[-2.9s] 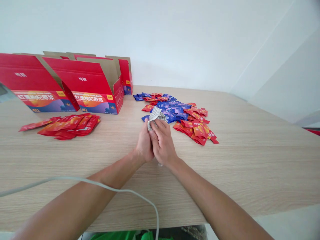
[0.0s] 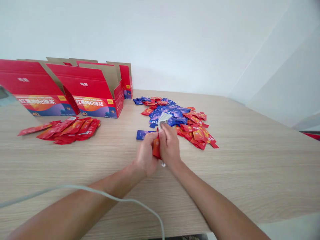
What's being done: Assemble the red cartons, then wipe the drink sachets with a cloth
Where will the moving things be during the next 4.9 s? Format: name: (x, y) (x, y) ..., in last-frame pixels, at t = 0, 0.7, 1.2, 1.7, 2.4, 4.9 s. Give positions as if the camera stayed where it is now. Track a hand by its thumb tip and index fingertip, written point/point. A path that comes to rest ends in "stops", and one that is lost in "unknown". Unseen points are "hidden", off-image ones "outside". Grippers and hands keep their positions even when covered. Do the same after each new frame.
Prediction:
striped grey and white cloth: (163, 120) (151, 122) (143, 130) (165, 135) (158, 123) (198, 120)
red drink sachet: (157, 146) (147, 144) (138, 123) (132, 127) hidden hidden
left hand: (155, 133)/(155, 135) (146, 130)/(153, 131) (137, 127)/(148, 128) (129, 120)/(132, 124) (152, 132)/(160, 128) (189, 130)/(187, 125)
right hand: (165, 129)/(161, 123) (149, 135)/(142, 128) (141, 140)/(132, 136) (173, 121)/(167, 126) (154, 133)/(152, 125) (204, 118)/(196, 113)

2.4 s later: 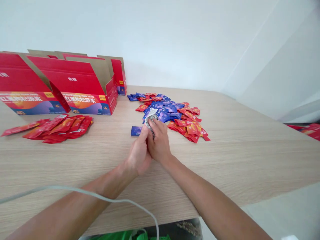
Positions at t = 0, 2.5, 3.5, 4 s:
striped grey and white cloth: (151, 118) (190, 114) (140, 123) (141, 153)
red drink sachet: hidden (182, 135) (148, 124) (128, 117)
left hand: (146, 128)/(153, 123) (183, 125)/(181, 119) (133, 123)/(142, 124) (129, 121)/(132, 120)
right hand: (148, 128)/(146, 120) (195, 112)/(188, 107) (137, 136)/(132, 128) (139, 138)/(136, 149)

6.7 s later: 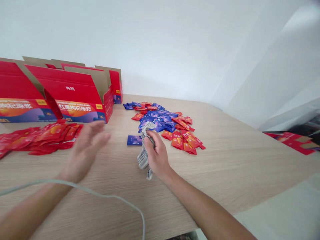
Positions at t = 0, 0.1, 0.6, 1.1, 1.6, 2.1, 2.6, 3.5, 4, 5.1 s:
striped grey and white cloth: (145, 148) (143, 148) (128, 166) (128, 156) (115, 138) (123, 157) (122, 133) (120, 154) (120, 161) (122, 178)
red drink sachet: hidden hidden (190, 136) (164, 136) (123, 138) (136, 140) (113, 153) (127, 141) (122, 134) (75, 138)
left hand: (117, 134)/(115, 125) (124, 136)/(123, 127) (125, 154)/(135, 153) (118, 144)/(130, 145) (114, 138)/(126, 133) (117, 139)/(130, 134) (111, 138)/(123, 131) (113, 140)/(128, 135) (110, 145)/(126, 144) (125, 148)/(136, 148)
right hand: (144, 139)/(142, 134) (141, 142)/(140, 133) (183, 134)/(186, 131) unknown

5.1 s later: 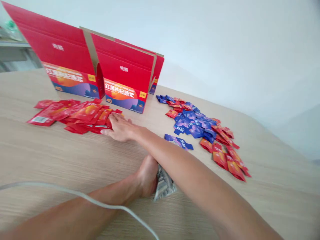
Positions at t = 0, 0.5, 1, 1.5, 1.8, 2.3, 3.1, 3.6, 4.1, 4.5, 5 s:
striped grey and white cloth: (164, 183) (169, 166) (171, 168) (162, 168) (155, 135) (159, 169) (152, 140) (163, 163) (163, 178) (161, 180) (166, 164)
red drink sachet: (114, 120) (125, 123) stops
red drink sachet: (219, 156) (224, 155) (229, 154) (171, 156) (154, 164) (159, 145) (152, 173) (169, 131) (120, 117) (118, 119) (121, 120)
left hand: (169, 148)/(182, 153) (165, 145)/(181, 152) (167, 145)/(182, 151) (159, 142)/(175, 142) (151, 136)/(165, 135) (149, 135)/(165, 137) (146, 137)/(160, 137) (154, 140)/(168, 143) (160, 144)/(175, 147) (163, 149)/(174, 149) (163, 142)/(175, 146)
right hand: (101, 132)/(109, 116) (197, 142)/(199, 124) (228, 157)/(220, 151) (167, 166)/(165, 140) (134, 174)/(153, 137) (169, 141)/(167, 127) (133, 180)/(149, 145) (169, 124)/(170, 120) (122, 117)/(122, 114) (123, 120)/(125, 122) (221, 144)/(230, 145)

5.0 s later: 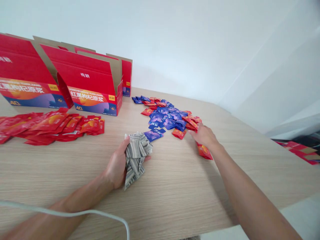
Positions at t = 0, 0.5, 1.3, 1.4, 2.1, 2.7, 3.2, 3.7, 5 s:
striped grey and white cloth: (136, 157) (137, 158) (118, 135) (119, 133) (124, 158) (117, 144) (131, 156) (132, 169) (135, 156)
red drink sachet: (204, 137) (203, 132) (121, 144) (121, 146) (126, 158) (137, 150) (112, 112) (77, 122) (83, 121)
red drink sachet: (205, 151) (205, 151) (205, 151) (205, 151) (205, 151) (205, 151) (205, 151) (205, 151) (192, 141)
left hand: (131, 138)/(144, 139) (131, 139)/(146, 141) (115, 136)/(130, 130) (113, 135)/(128, 132) (117, 136)/(133, 130) (102, 128)/(119, 126) (124, 139)/(134, 138) (131, 142)/(140, 138) (127, 139)/(139, 138)
right hand: (186, 131)/(191, 130) (197, 131)/(199, 130) (109, 151)/(122, 130) (109, 156)/(118, 133) (118, 144)/(116, 129) (138, 160)/(132, 133) (111, 116)/(115, 113) (81, 126)/(84, 127) (188, 143)/(184, 140)

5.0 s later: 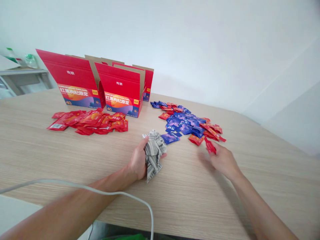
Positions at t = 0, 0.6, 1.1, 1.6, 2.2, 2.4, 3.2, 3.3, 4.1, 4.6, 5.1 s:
striped grey and white cloth: (154, 153) (144, 133) (149, 157) (145, 135) (154, 161) (153, 162) (156, 154) (157, 154) (156, 155) (156, 151) (146, 136)
red drink sachet: (210, 147) (144, 142) (155, 137) (141, 157) (132, 122) (116, 117) stops
red drink sachet: (196, 139) (196, 139) (196, 139) (196, 139) (196, 139) (196, 139) (196, 139) (196, 140) (199, 141) (159, 128) (147, 160)
blue drink sachet: hidden hidden hidden (196, 132) (196, 132) (196, 132) (196, 132) (196, 132) (197, 134) (199, 140) (199, 140)
left hand: (149, 137)/(159, 138) (139, 133)/(149, 136) (143, 133)/(155, 130) (134, 131)/(149, 132) (148, 137)/(159, 139) (150, 137)/(162, 139) (149, 135)/(162, 138) (150, 135)/(163, 139) (151, 135)/(164, 139) (150, 136)/(163, 134) (133, 128)/(151, 128)
right hand: (206, 149)/(202, 145) (141, 152)/(141, 135) (158, 132)/(162, 118) (127, 174)/(134, 142) (134, 117)/(138, 123) (117, 114)/(117, 113) (157, 121)/(158, 117) (175, 127)/(181, 120) (202, 146)/(202, 134) (160, 137)/(157, 126) (148, 171)/(138, 149)

